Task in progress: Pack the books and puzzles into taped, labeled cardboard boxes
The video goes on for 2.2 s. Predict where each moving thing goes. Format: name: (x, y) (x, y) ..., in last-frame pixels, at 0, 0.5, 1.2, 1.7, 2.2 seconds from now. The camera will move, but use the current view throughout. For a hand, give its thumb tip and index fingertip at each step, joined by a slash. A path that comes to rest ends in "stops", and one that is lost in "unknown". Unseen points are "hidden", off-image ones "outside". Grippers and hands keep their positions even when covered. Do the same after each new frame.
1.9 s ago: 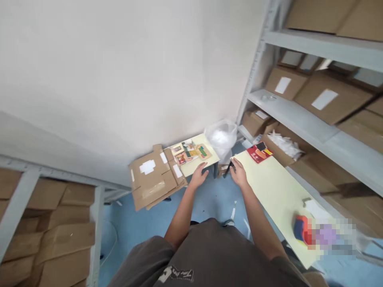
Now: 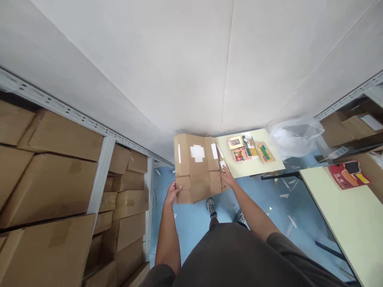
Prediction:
cardboard box with white labels: (199, 167) (230, 152) outside outside outside
left hand: (183, 187)/(180, 183) (201, 178)/(201, 168) (333, 171)/(333, 152) outside outside

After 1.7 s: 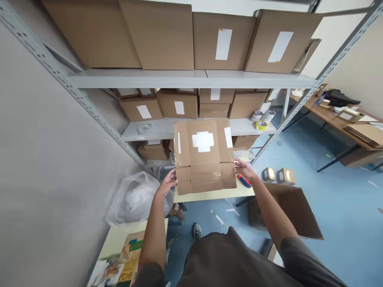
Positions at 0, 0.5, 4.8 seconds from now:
cardboard box with white labels: (204, 155) (209, 151) (213, 176)
left hand: (179, 181)/(177, 168) (185, 163)/(184, 152) (198, 172)/(199, 165)

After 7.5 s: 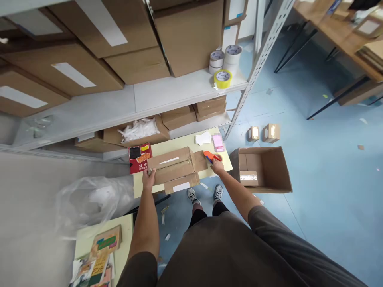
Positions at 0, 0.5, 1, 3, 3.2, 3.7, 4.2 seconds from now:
orange and blue tape dispenser: (211, 157) (198, 157) (169, 170) (175, 165) (176, 165) (197, 159) (206, 159)
left hand: (154, 169)/(151, 170) (159, 168)/(156, 168) (158, 169)/(152, 166) (153, 171)/(154, 171) (155, 167)/(159, 168) stops
right hand: (211, 166)/(212, 161) (200, 164)/(201, 159) (170, 173)/(178, 168) (176, 167)/(184, 163) (176, 167)/(185, 162) (198, 161)/(205, 157) (207, 159)/(212, 155)

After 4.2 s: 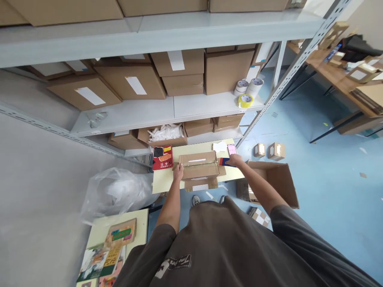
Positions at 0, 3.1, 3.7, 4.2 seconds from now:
orange and blue tape dispenser: (226, 162) (233, 173) stops
cardboard box with white labels: (200, 168) (200, 155) (200, 155) (200, 159)
left hand: (181, 163)/(181, 163) (182, 173)/(182, 171) (187, 159)/(185, 158) (191, 177)/(189, 166)
right hand: (226, 162)/(230, 159) (217, 171)/(218, 161) (212, 155)/(213, 146) (211, 165)/(213, 151)

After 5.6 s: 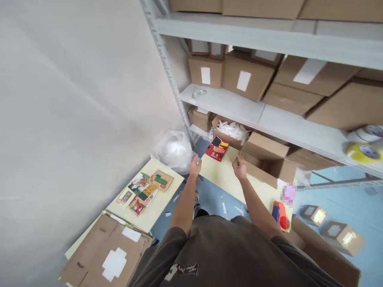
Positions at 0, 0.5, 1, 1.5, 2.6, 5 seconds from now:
white foam wrapping sheet: hidden hidden hidden hidden (191, 150) (219, 171)
left hand: (201, 159)/(198, 153) (162, 157)/(157, 154) (178, 157)/(176, 154) (175, 159)/(177, 157) (189, 158)/(188, 156) (203, 157)/(201, 158)
right hand: (233, 163)/(236, 155) (181, 151)/(182, 144) (179, 157)/(180, 152) (180, 158)/(180, 153) (195, 153)/(198, 155) (238, 182)/(236, 189)

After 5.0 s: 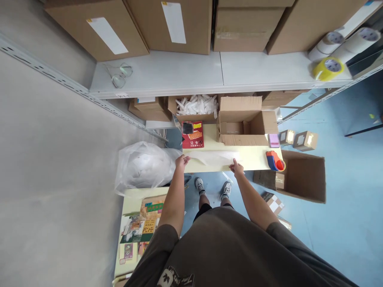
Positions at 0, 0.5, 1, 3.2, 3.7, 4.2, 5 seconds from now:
white foam wrapping sheet: (209, 158) (207, 159) (210, 160) (217, 155) (221, 159) (219, 159) (221, 156)
red book: (193, 135) (193, 135) (193, 135) (194, 153) (200, 160) (200, 159) (215, 156)
right hand: (233, 156)/(235, 164) (223, 163)/(224, 159) (226, 169)/(226, 161) (201, 158)/(205, 153) (207, 163)/(208, 158) (201, 170)/(201, 163) (219, 161)/(218, 160)

